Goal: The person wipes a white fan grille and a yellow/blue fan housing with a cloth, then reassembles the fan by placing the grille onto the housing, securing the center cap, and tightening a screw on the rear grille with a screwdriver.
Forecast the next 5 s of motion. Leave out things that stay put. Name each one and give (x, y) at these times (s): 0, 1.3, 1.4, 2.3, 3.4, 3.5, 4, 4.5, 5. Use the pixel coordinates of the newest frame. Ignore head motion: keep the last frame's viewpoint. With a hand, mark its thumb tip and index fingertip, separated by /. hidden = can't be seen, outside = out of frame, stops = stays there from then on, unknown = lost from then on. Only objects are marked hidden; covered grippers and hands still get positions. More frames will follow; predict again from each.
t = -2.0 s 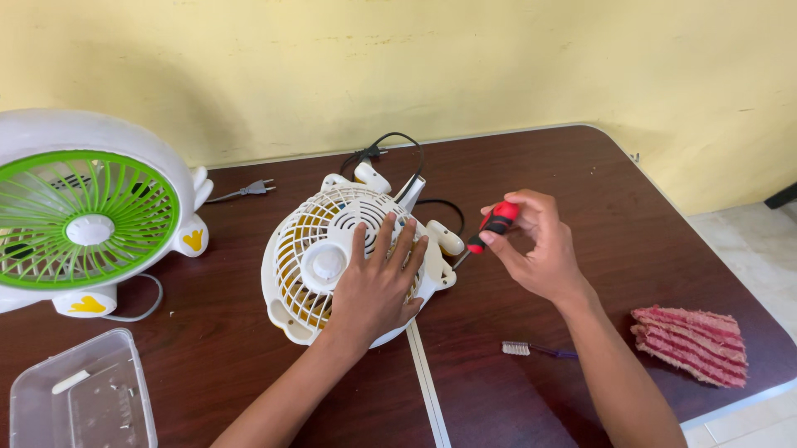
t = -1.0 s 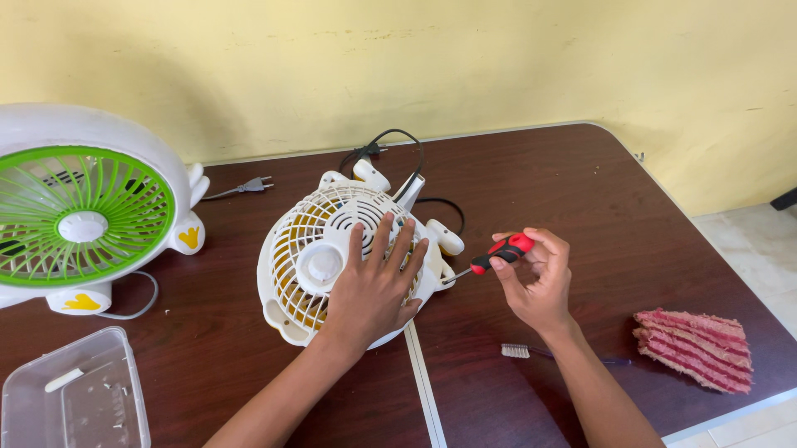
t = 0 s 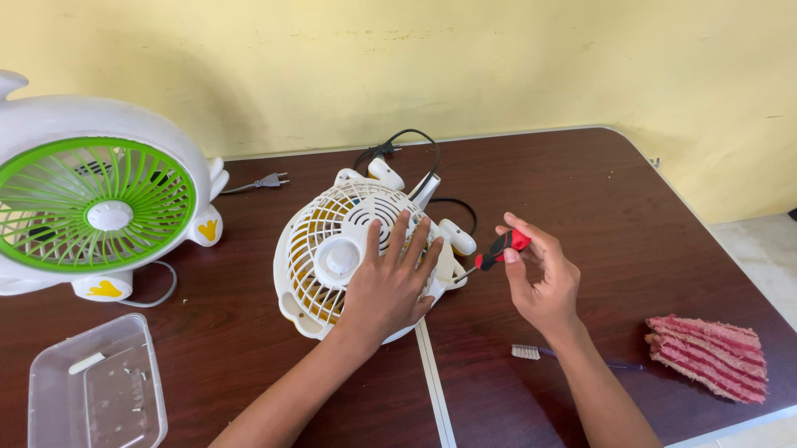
right hand: (509, 249)/(517, 224) (483, 245)/(496, 228) (489, 247)/(496, 219) (504, 255)/(494, 227) (507, 242)/(498, 217) (497, 241)/(496, 213) (485, 246)/(489, 215) (489, 246)/(492, 219) (512, 247)/(504, 218)

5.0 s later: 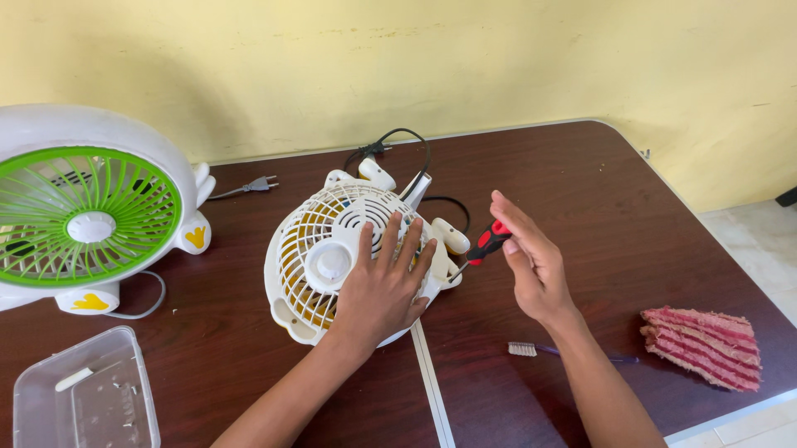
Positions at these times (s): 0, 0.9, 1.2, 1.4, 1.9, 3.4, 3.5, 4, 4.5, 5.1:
red and black screwdriver: (481, 250) (475, 258) (476, 258) (482, 260) (481, 260) (481, 256) (476, 260) (477, 261) (539, 244) (506, 246)
left hand: (422, 302)/(430, 239) (423, 304)/(431, 240) (421, 305)/(431, 240) (422, 303)/(431, 240) (423, 304)/(431, 240) (425, 301)/(432, 241) (424, 304)/(432, 240) (422, 306)/(431, 241) (430, 304)/(432, 244) (349, 369)/(337, 293)
right hand: (508, 245)/(499, 216) (494, 257)/(489, 230) (502, 257)/(489, 231) (484, 251)/(489, 227) (510, 258)/(496, 232) (503, 253)/(494, 224) (497, 259)/(488, 229) (492, 254)/(494, 227) (582, 232)/(590, 208) (559, 233)/(569, 203)

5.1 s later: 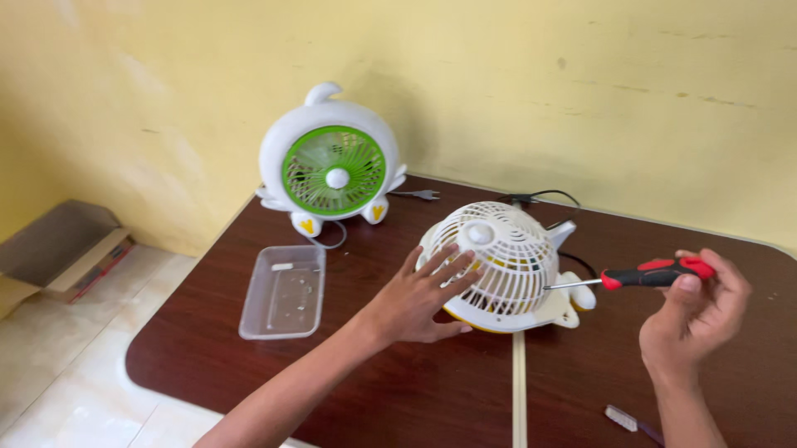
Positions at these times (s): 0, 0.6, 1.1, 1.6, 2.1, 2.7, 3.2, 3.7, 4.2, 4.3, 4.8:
white and yellow desk fan: (494, 266) (481, 259) (481, 259) (481, 259) (481, 259) (481, 259) (482, 262) (484, 263) (478, 264) (480, 269) (486, 274)
red and black screwdriver: (633, 277) (316, 248) (295, 252) (294, 255) (304, 248) (455, 263) (648, 305) (729, 308) (754, 283) (756, 285) (737, 282)
small metal screw: hidden hidden (280, 297) (282, 297) (285, 292) (405, 312) (562, 336) (626, 331) (643, 308) (642, 310) (628, 311)
left hand: (466, 329)/(480, 267) (259, 340)/(240, 281) (261, 336)/(243, 283) (269, 333)/(249, 283) (272, 332)/(253, 279) (354, 329)/(345, 270) (510, 286)/(506, 236) (553, 276)/(532, 219) (505, 307)/(530, 239) (490, 312)/(532, 246) (449, 279)/(504, 277)
right hand: (688, 276)/(703, 260) (336, 236)/(338, 217) (306, 235)/(305, 220) (303, 237)/(303, 223) (318, 228)/(317, 212) (488, 240)/(488, 219) (708, 288)/(713, 269) outside outside outside outside

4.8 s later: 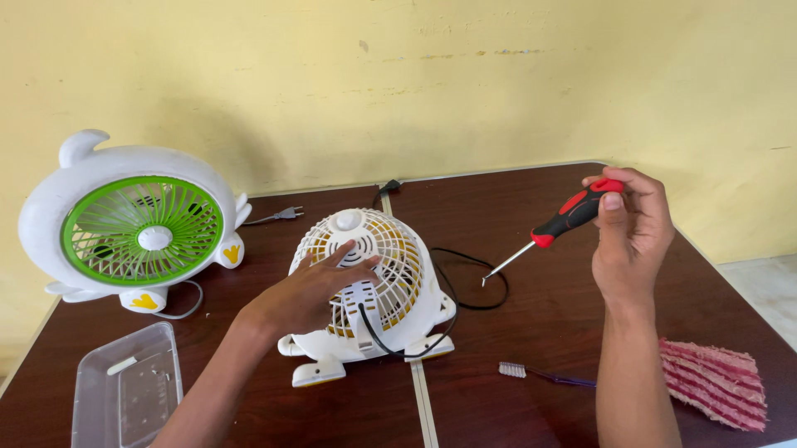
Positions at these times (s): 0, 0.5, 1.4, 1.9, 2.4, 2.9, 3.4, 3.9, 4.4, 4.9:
red and black screwdriver: (554, 228) (521, 235) (481, 242) (484, 249) (493, 257) (493, 258) (492, 258) (489, 258) (487, 260) (477, 272)
small metal screw: (483, 283) (465, 285) hidden hidden (454, 294) (456, 294) (453, 294) (452, 293) hidden hidden
left hand: (315, 310)/(372, 286) (410, 367)/(412, 268) (403, 361)/(430, 312) (389, 341)/(417, 288) (391, 338)/(404, 264) stops
right hand: (611, 193)/(609, 180) (562, 200)/(563, 187) (508, 217)/(510, 204) (512, 224)/(513, 209) (522, 233)/(523, 221) (520, 236)/(520, 223) (518, 237)/(518, 224) (516, 239)/(516, 225) (514, 242)/(514, 229) (498, 254)/(495, 243)

